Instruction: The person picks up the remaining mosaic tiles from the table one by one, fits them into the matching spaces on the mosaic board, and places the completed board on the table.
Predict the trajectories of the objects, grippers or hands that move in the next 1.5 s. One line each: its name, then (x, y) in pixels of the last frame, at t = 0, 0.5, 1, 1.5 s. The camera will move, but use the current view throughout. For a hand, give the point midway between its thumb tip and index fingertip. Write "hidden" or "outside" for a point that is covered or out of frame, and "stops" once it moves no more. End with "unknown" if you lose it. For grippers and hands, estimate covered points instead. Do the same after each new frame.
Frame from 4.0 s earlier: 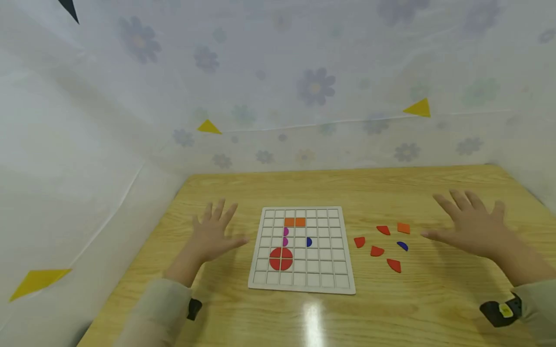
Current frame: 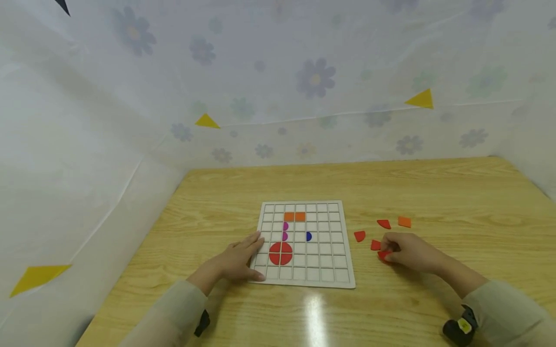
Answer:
red quarter-circle tile: (384, 254) (369, 250) (357, 248) (344, 247)
right hand: (385, 255) (370, 250) (356, 247) (345, 244)

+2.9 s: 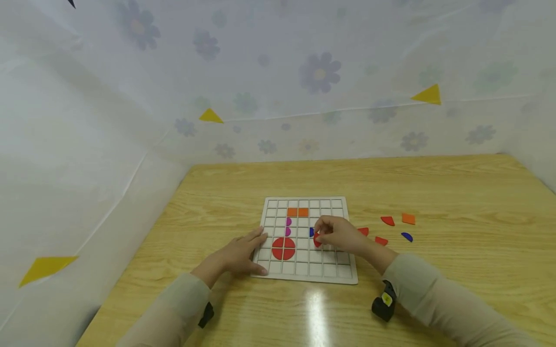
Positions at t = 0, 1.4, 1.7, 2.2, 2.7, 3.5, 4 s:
red quarter-circle tile: (317, 240) (304, 242) stops
right hand: (318, 237) (307, 239) (307, 239) (306, 241) (305, 241) (308, 238) (324, 233)

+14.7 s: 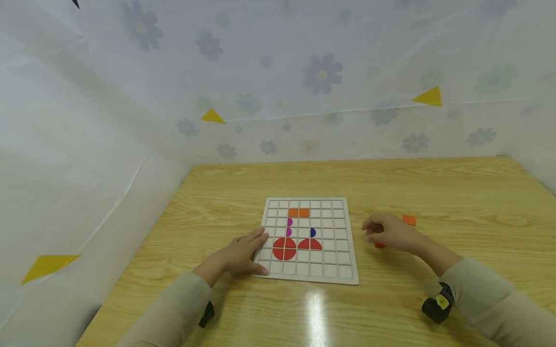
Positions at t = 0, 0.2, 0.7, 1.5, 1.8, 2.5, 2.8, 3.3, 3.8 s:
red quarter-circle tile: (380, 245) (380, 245) (380, 243) (379, 242) (380, 240) (381, 240) (376, 239) (370, 238) (360, 238)
right hand: (366, 234) (371, 234) (379, 238) (379, 242) (380, 242) (382, 241) (376, 239) (371, 237) (361, 237)

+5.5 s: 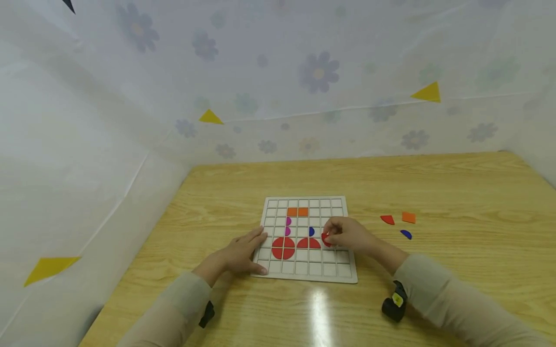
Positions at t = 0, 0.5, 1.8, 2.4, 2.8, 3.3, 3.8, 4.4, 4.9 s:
red quarter-circle tile: (327, 239) (320, 242) (305, 251) (304, 252) stops
right hand: (328, 237) (319, 239) (305, 246) (305, 249) (305, 249) (304, 251) stops

